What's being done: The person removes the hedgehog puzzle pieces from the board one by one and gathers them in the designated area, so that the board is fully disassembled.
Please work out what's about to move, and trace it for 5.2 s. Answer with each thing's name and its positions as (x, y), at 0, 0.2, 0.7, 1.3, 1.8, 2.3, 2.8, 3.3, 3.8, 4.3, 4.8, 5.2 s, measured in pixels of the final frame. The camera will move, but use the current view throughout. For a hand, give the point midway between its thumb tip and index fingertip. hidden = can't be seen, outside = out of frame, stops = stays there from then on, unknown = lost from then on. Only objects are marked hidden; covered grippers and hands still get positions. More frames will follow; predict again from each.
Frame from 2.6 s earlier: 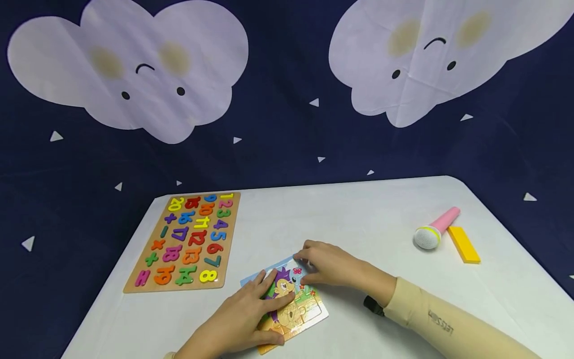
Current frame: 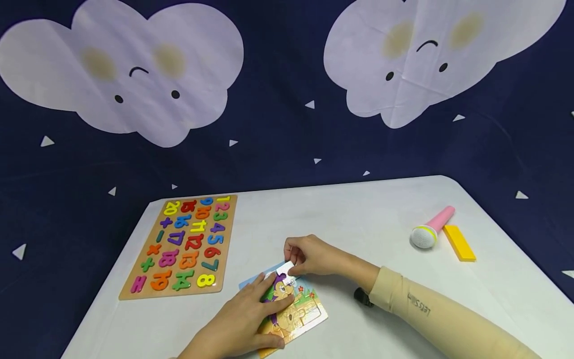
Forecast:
puzzle corner piece with cloud and pink butterfly: (288, 270) (288, 270) (292, 272) (297, 268) (331, 257) (370, 258) (389, 263) (394, 265) stops
right hand: (289, 270) (288, 272) (294, 275) (300, 269) (335, 258) (375, 258) (393, 265) (398, 266) (399, 267) (396, 263) (346, 254) (302, 272)

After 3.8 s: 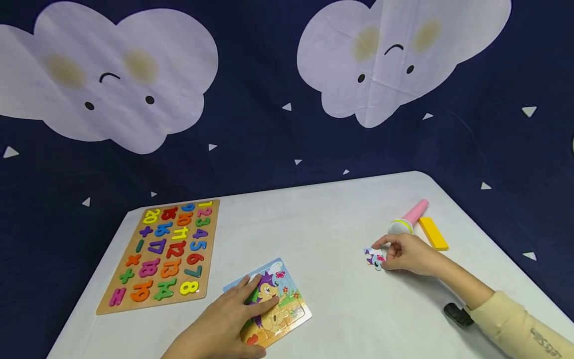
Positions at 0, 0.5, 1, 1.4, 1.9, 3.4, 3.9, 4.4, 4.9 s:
left hand: (276, 330) (277, 330) (277, 329) (273, 331) (251, 306) (253, 300) (255, 308) (261, 323) (261, 322)
right hand: (378, 260) (375, 256) (327, 251) (286, 271) (265, 285) stops

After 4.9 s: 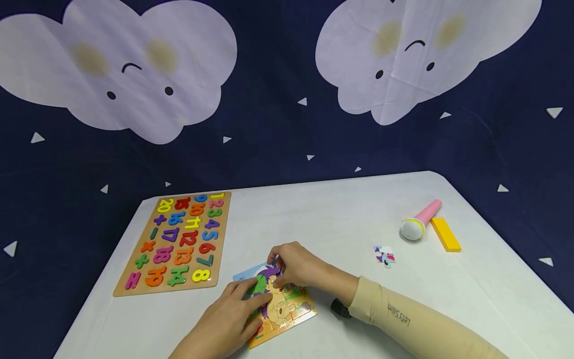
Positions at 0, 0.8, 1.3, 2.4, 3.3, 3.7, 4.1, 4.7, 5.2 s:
puzzle piece with purple spikes and green leaf: (267, 274) (266, 275) (278, 267) (342, 251) (352, 254) stops
left hand: (270, 313) (270, 313) (270, 313) (272, 316) (272, 317) (272, 317) (270, 321) (266, 317) (248, 298)
right hand: (272, 278) (271, 276) (283, 267) (349, 254) (358, 258) (357, 257) (344, 253) (292, 271) (259, 281)

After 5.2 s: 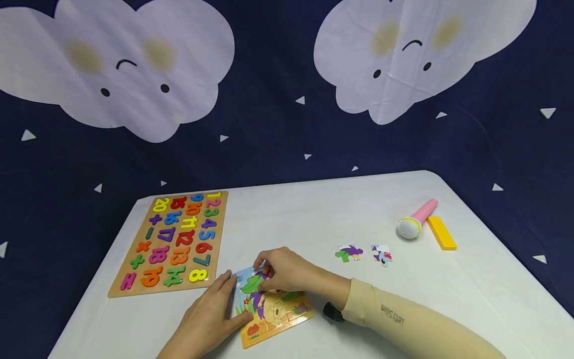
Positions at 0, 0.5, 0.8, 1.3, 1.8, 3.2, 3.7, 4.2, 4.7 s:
blue and green puzzle corner piece: (248, 282) (248, 282) (246, 282) (246, 282) (245, 282) (244, 282) (244, 282) (245, 280) (270, 270)
left hand: (246, 298) (245, 297) (246, 297) (245, 297) (245, 298) (253, 326) stops
right hand: (257, 281) (248, 283) (247, 285) (246, 286) (246, 288) (248, 288) (248, 286) (253, 279) (273, 270)

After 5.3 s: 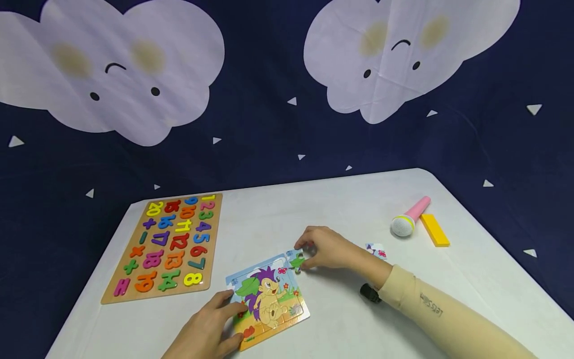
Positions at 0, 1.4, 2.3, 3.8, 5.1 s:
blue and green puzzle corner piece: (297, 259) (313, 257) hidden (314, 257) (314, 257)
left hand: (250, 330) (250, 330) (264, 314) stops
right hand: (300, 261) (316, 259) (294, 274) (280, 290) (283, 291)

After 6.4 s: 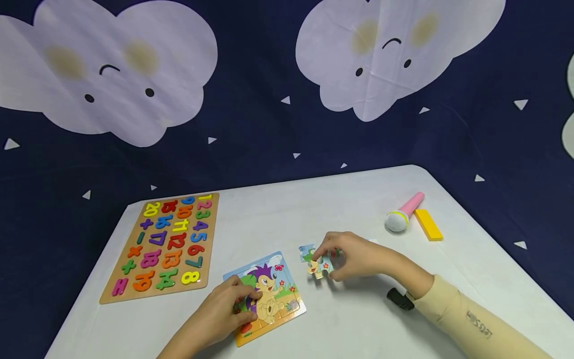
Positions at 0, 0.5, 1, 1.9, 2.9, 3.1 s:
puzzle piece with hedgehog snout and red flower: (320, 267) (357, 264) (377, 270) (382, 278) stops
right hand: (324, 271) (361, 266) (381, 272) (384, 280) (365, 266) (352, 262)

